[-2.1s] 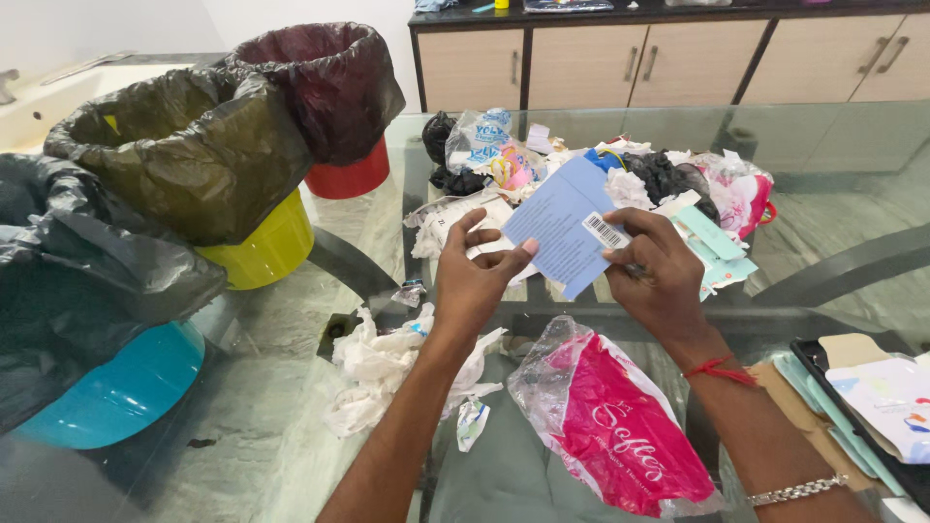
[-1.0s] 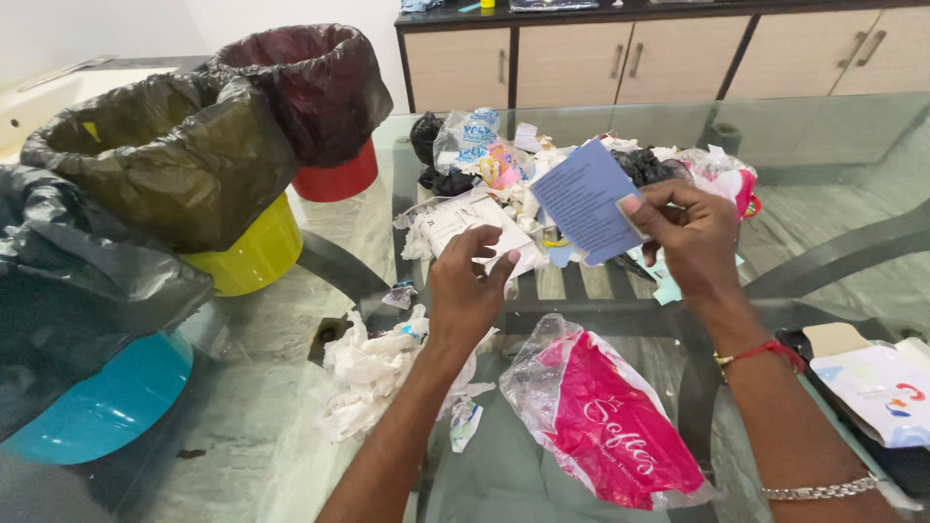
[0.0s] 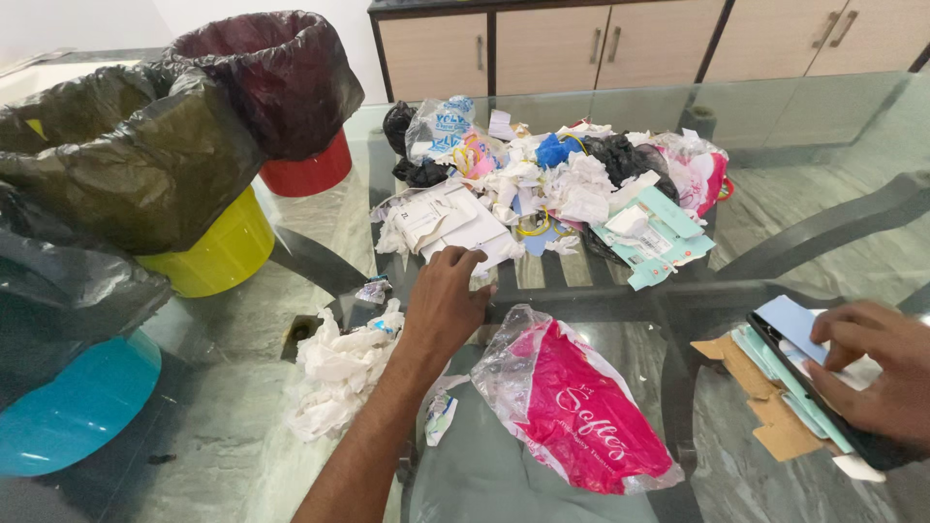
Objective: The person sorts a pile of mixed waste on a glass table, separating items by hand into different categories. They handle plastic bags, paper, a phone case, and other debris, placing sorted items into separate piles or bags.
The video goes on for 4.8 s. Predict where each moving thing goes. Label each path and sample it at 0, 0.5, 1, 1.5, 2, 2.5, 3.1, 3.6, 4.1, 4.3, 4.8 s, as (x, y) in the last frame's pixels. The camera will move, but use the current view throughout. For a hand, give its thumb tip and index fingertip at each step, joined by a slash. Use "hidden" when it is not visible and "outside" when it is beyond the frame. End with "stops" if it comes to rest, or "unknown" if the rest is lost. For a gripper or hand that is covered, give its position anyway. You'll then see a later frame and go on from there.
blue folded card with white inside: (796, 325) (777, 322) (854, 356) stops
flattened teal carton: (655, 235) (655, 235) (655, 235) (655, 228) (659, 205) (675, 181) (672, 139) (598, 174) (548, 194) (546, 190) (544, 186)
left hand: (491, 291)/(482, 260) (493, 293)/(485, 262) (492, 293)/(487, 262) (487, 291)/(488, 266) (488, 292)/(491, 264) (491, 288)/(490, 263) (491, 275)/(493, 254) (550, 215)/(535, 207) (501, 221)/(499, 218) (495, 219)/(496, 222) (503, 213)/(491, 241)
right hand: (810, 368)/(824, 366) (771, 360)/(776, 327) (632, 271)/(639, 240) (633, 266)/(705, 191) (684, 197)/(687, 173) (715, 191)/(711, 183) (704, 178)/(717, 142) (616, 218)/(622, 162) (588, 210)/(607, 183) (604, 202)/(605, 179) (572, 212)/(580, 193)

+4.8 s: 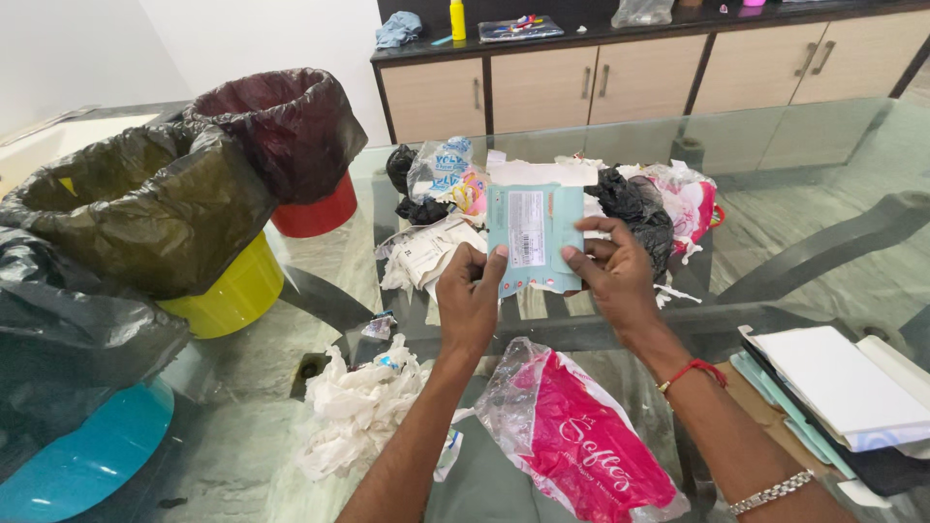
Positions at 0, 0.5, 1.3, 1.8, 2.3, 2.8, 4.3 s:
flattened teal carton: (538, 230) (577, 207) (862, 374) (848, 378) stops
folded white paper scrap: (622, 296) (622, 296) (622, 296) (622, 296) (622, 284) (637, 214) (533, 251)
left hand: (502, 251)/(492, 278) (490, 254)/(501, 261) (482, 256)/(489, 261) (488, 257)/(487, 260) (492, 270)/(490, 257) (496, 272)/(496, 260) (519, 266)/(519, 254)
right hand: (568, 249)/(575, 230) (614, 225)/(638, 218) (926, 368)/(927, 321) (842, 331)/(885, 298) (619, 312)/(620, 272) (624, 238)/(634, 209) (546, 262)/(528, 237)

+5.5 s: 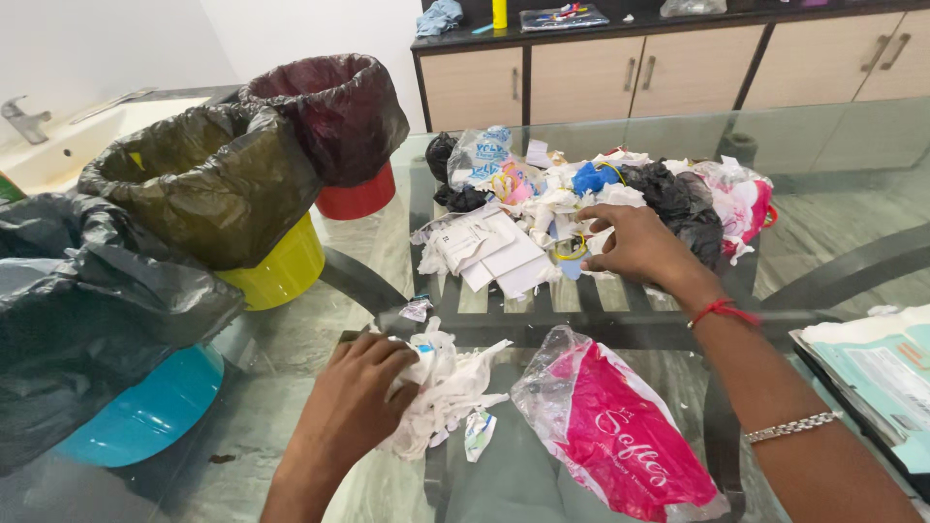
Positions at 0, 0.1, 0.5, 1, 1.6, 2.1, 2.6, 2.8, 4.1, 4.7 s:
small white paper scrap: hidden hidden (621, 237) (647, 192) (589, 176) (420, 355) hidden hidden hidden hidden
crumpled white tissue: (618, 200) (618, 200) (618, 200) (618, 200) (618, 200) (618, 200) (630, 200) (642, 179) (568, 190) (458, 238)
left hand: (417, 385)/(413, 355) (424, 397)/(410, 365) (441, 393)/(417, 353) (509, 248)/(471, 216) (593, 196)/(582, 163) (455, 248)/(470, 237) (434, 298)/(435, 255) (472, 285)/(478, 213) (588, 212)/(575, 163) (465, 267)/(470, 221)
right hand: (586, 270)/(582, 217) (595, 264)/(589, 208) (624, 252)/(610, 239) (650, 197)/(657, 192) (602, 199)/(618, 190) (639, 225)/(629, 198) (650, 205)/(649, 184) (654, 172)/(664, 161) (593, 208)/(584, 160) (645, 241)/(641, 203)

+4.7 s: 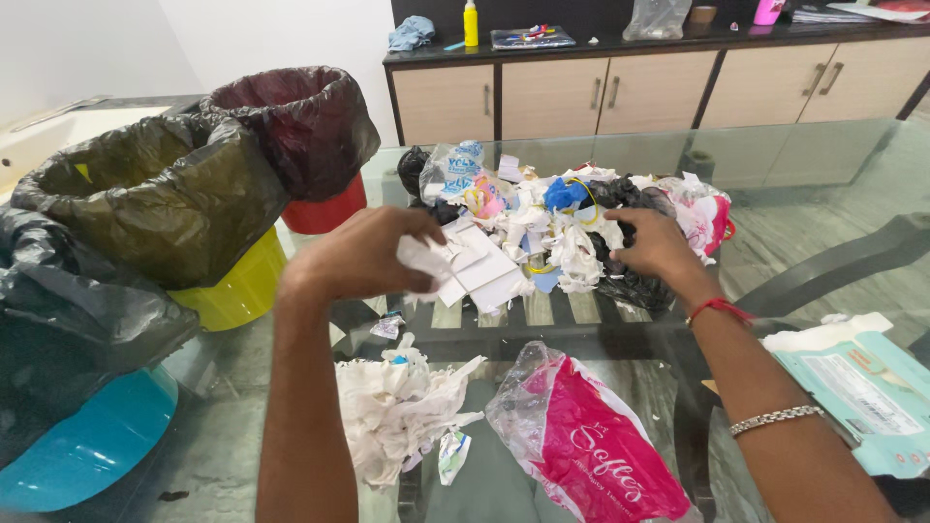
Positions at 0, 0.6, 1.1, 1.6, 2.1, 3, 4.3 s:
crumpled white tissue: (424, 261) (358, 364) hidden hidden hidden hidden hidden
twisted white tissue strip: (600, 230) (603, 211) (590, 166) (538, 218) (429, 238) (429, 344) (429, 344)
torn white carton with printed label: (458, 253) (458, 253) (458, 253) (458, 253) (458, 253) (458, 253) (318, 211)
left hand: (432, 289)/(438, 241) (402, 348)/(404, 290) (522, 203)/(508, 191) (537, 210)/(538, 221) (447, 251)/(426, 249) (397, 333)/(396, 329) (420, 275)/(397, 181)
right hand: (612, 257)/(608, 220) (625, 207)/(628, 195) (625, 156)/(613, 162) (548, 214)/(539, 221) (578, 252)/(580, 223) (516, 269)/(510, 231) (476, 199)/(481, 187)

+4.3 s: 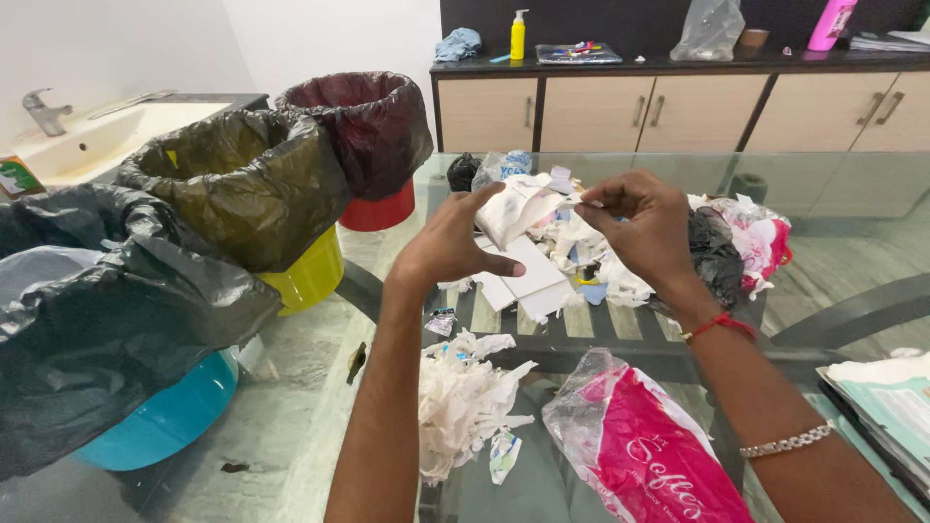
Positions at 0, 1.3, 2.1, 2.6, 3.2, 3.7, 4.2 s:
torn white carton with printed label: (519, 208) (915, 292) outside outside stops
flattened white and blue earbuds box: (526, 278) (526, 278) (526, 278) (526, 278) (544, 278) (541, 274) (555, 247)
left hand: (517, 279)/(500, 186) (595, 237)/(574, 212) (575, 252)/(554, 228) (553, 270)/(539, 247) (510, 339)/(524, 326) (508, 325)/(530, 317) (508, 297)/(522, 252)
right hand: (580, 209)/(587, 198) outside outside (775, 311)/(806, 287) (604, 328)/(592, 310) (587, 351)/(561, 339) (637, 289)/(633, 274)

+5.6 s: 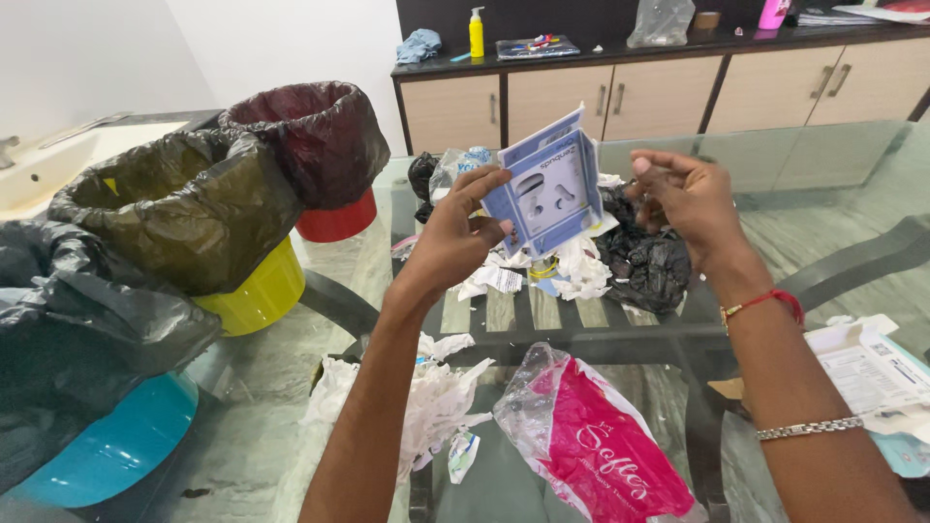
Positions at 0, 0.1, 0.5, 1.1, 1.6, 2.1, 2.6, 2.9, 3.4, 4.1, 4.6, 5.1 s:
flattened white and blue earbuds box: (549, 186) (557, 184) (588, 219) (518, 199) (525, 209) (536, 232) (500, 192) (514, 191) (591, 218) (872, 360) (865, 365) (889, 366)
left hand: (510, 227)/(514, 175) (517, 226)/(523, 180) (497, 182)/(513, 204) (497, 221)/(493, 198) (494, 189)/(501, 192) (518, 216)/(511, 153) (461, 188)/(453, 177) (475, 200)/(464, 185) (545, 238)/(545, 250) (534, 230)/(532, 234) (531, 234)/(525, 235) (507, 292)/(490, 242)
right hand: (638, 167)/(634, 161) (609, 196)/(616, 160) (606, 196)/(616, 192) (551, 229)/(558, 156) (550, 199)/(559, 144) (565, 215)/(566, 179) (546, 247)/(552, 216) (554, 221)/(549, 219) (617, 188)/(618, 165) outside (928, 363)/outside (667, 286)/(688, 272)

